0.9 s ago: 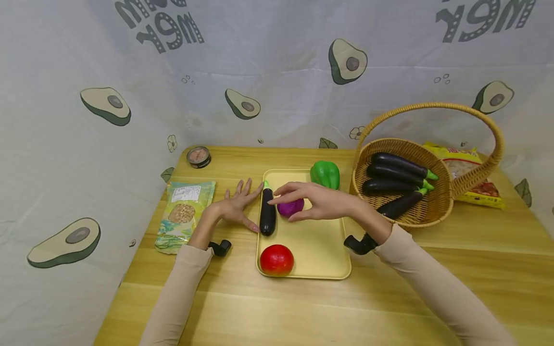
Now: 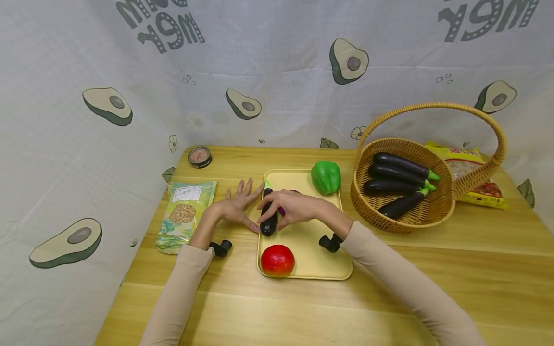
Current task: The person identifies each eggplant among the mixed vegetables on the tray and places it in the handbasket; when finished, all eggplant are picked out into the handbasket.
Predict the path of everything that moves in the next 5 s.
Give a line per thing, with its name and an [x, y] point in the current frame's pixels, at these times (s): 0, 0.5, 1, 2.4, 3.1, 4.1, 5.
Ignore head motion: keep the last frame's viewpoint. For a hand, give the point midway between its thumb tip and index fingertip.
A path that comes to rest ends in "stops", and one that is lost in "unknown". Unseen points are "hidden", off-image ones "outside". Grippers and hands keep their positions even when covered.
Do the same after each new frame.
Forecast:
dark purple eggplant: [268, 211] [269, 212] [270, 213] [339, 174] [394, 180] [390, 196] [390, 197]
right hand: [277, 229] [277, 231] [277, 230] [342, 179] [394, 181] [380, 193] [382, 197]

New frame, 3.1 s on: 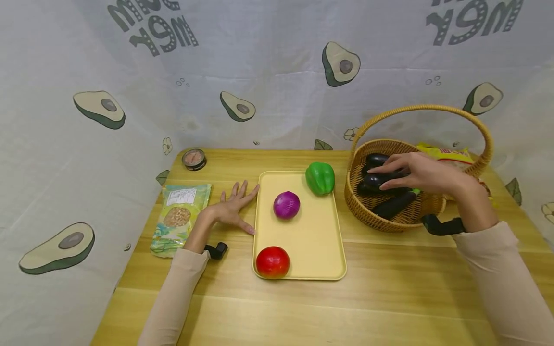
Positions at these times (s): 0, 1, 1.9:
dark purple eggplant: [386, 180] [383, 196] [383, 197]
right hand: [386, 181] [374, 193] [375, 197]

